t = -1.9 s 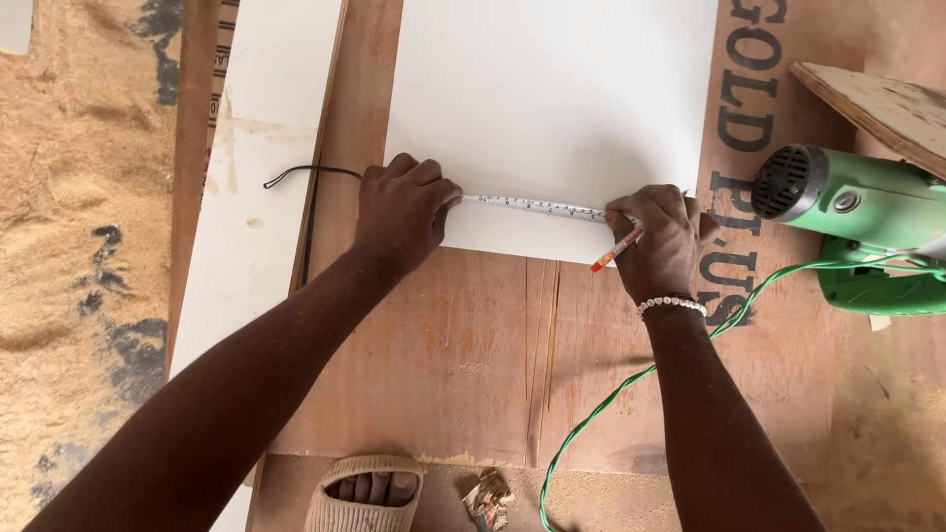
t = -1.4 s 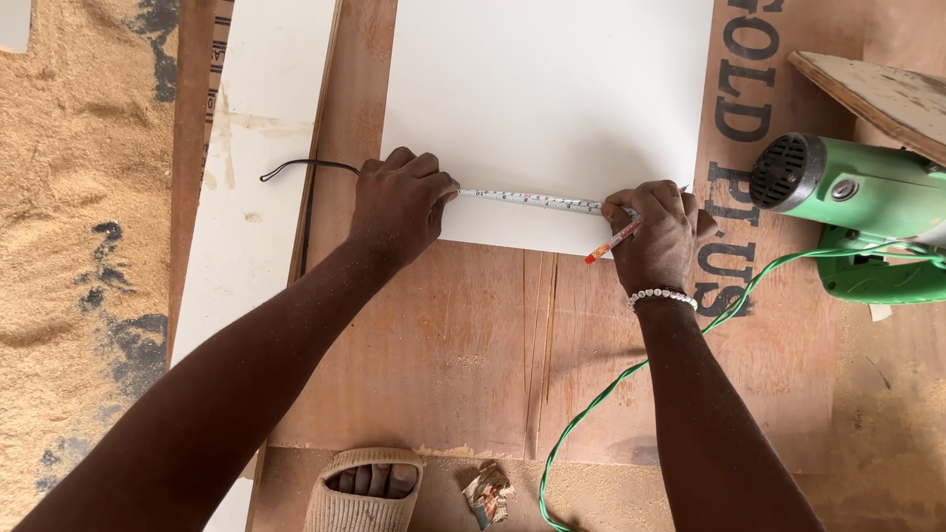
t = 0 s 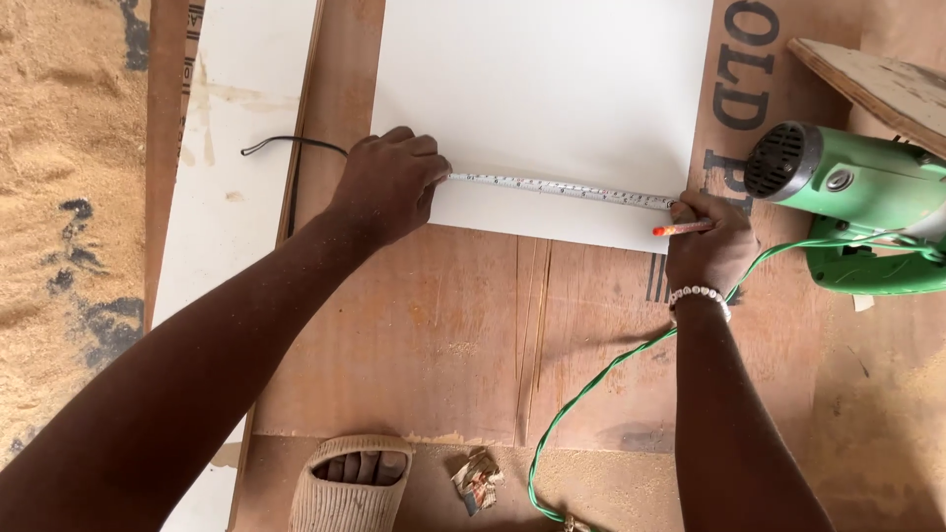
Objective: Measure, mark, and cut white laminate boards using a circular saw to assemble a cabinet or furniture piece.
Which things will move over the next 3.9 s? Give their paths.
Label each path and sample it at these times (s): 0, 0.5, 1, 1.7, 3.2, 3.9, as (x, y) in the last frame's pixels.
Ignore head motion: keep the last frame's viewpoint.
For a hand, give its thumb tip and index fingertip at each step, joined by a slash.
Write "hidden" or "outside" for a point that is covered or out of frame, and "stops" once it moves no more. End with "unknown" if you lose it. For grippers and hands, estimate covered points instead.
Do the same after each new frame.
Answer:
tape measure with black strap: (506, 180) (511, 180) (512, 182) (511, 182) (517, 169) outside
red-orange pencil: (681, 228) (702, 234) (586, 227) (582, 224) (606, 260) (555, 187)
left hand: (435, 178)/(438, 176) (431, 178)/(435, 178) (435, 180)/(439, 182) (436, 180)/(439, 182) (434, 164)/(436, 164) outside
right hand: (677, 211)/(686, 198) (697, 203)/(696, 205) (539, 209)/(552, 207) (535, 201)/(549, 208) (560, 235)/(569, 233) (553, 143)/(559, 110)

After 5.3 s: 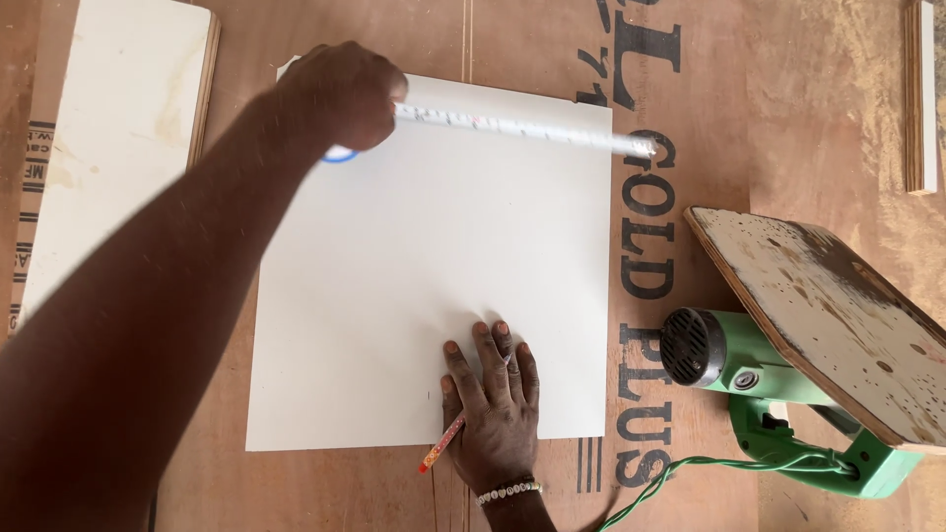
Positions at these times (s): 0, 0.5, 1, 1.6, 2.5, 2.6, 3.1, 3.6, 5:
tape measure with black strap: (473, 121) (439, 114) (446, 117) (450, 125) (459, 107) (457, 108) (456, 106) (452, 96) (454, 115)
red-orange pencil: (451, 432) (450, 431) (451, 433) (451, 440) (613, 149) (613, 149) (618, 158) (611, 170) (631, 167)
left hand: (378, 117)/(390, 104) (374, 112)/(349, 108) (391, 114)/(360, 102) (365, 137)/(360, 115) (391, 107)/(366, 104) (393, 99)/(376, 82) (367, 100)/(380, 88) (371, 76)/(381, 61) (385, 100)/(380, 98)
right hand: (445, 381)/(448, 346) (446, 381)/(449, 348) (449, 380)/(451, 347) (446, 388)/(451, 357) (607, 128)/(617, 120) (612, 128)/(618, 130) (619, 136)/(620, 147) (614, 138)/(616, 153) (612, 148)/(620, 140)

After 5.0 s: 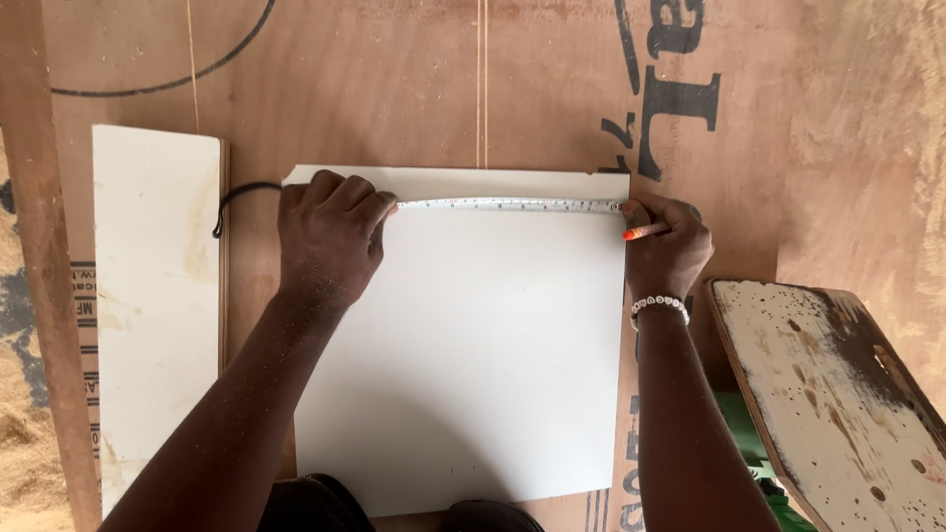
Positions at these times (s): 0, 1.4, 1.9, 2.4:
tape measure with black strap: (461, 202) (442, 221) stops
red-orange pencil: (646, 231) (511, 272) stops
left hand: (391, 207)/(386, 206) (382, 226)/(385, 217) (378, 226)/(382, 219) (375, 229)/(380, 220)
right hand: (627, 208)/(636, 200) (462, 239)/(477, 250) stops

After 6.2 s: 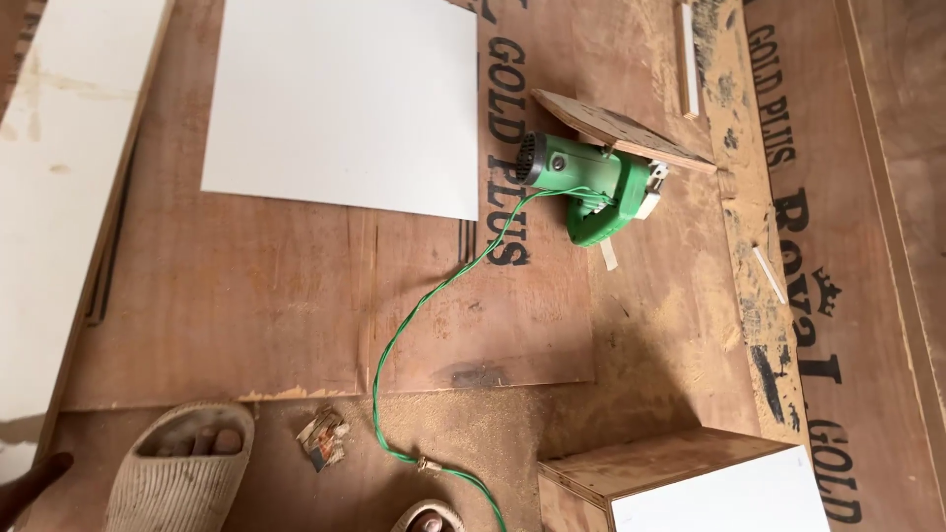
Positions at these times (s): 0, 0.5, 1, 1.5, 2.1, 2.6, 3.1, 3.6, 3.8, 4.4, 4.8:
long white laminate plank: hidden hidden (197, 165) (293, 115) (298, 123) (290, 121) (295, 112) (294, 117) (293, 118) (290, 106) (289, 109)

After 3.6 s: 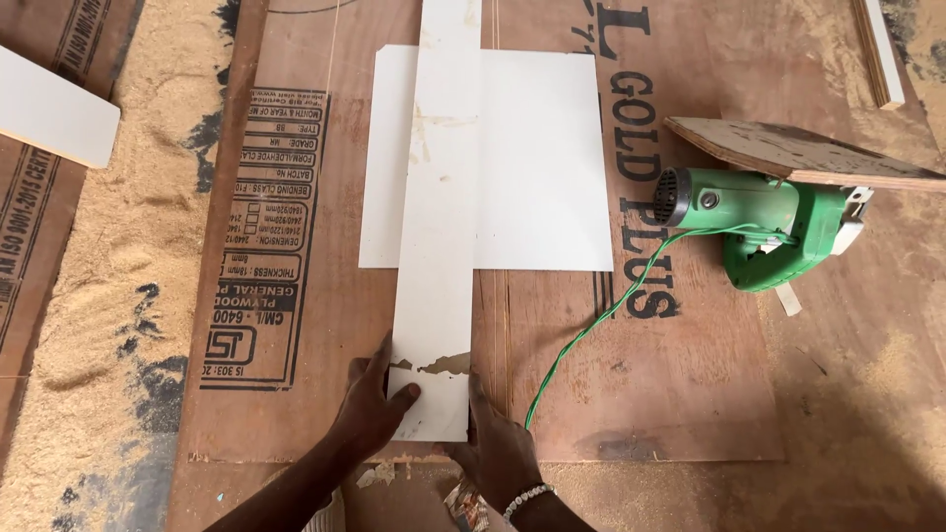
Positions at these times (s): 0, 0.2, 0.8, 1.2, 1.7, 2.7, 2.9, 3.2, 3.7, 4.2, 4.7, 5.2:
long white laminate plank: (442, 195) (441, 195) (439, 186) (439, 188) (398, 142) (436, 174) (438, 176) (439, 172) (442, 175) stops
left hand: (413, 388)/(387, 331) (414, 393)/(386, 335) (412, 392)/(386, 332) (413, 391)/(384, 332) (353, 286)/(399, 304) (395, 328)/(387, 300) (405, 333)/(384, 304) (414, 341)/(385, 304) stops
right hand: (436, 448)/(480, 372) (438, 446)/(481, 375) (451, 445)/(483, 372) (450, 445)/(483, 373) (353, 388)/(390, 275) (437, 426)/(475, 322) (443, 424)/(472, 330) (448, 421)/(479, 342) (451, 421)/(480, 342) (458, 411)/(482, 342) stops

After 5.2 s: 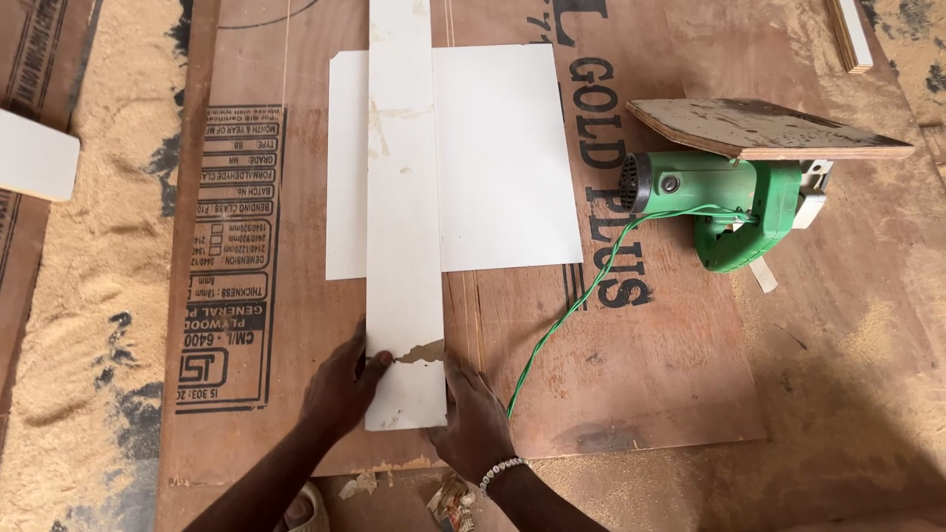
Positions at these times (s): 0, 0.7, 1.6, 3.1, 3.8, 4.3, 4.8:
long white laminate plank: (404, 186) (399, 189) (399, 193) (399, 197) (415, 211) stops
left hand: (388, 355)/(356, 320) (382, 358)/(355, 321) (385, 361)/(353, 327) (388, 366)/(354, 328) (399, 289)/(403, 206) (366, 268)/(404, 196) (378, 222)/(408, 201)
right hand: (428, 425)/(452, 355) (424, 429)/(448, 359) (426, 431)/(449, 360) (428, 431)/(454, 360) (577, 391)/(563, 326) (920, 496)/(834, 399) unknown

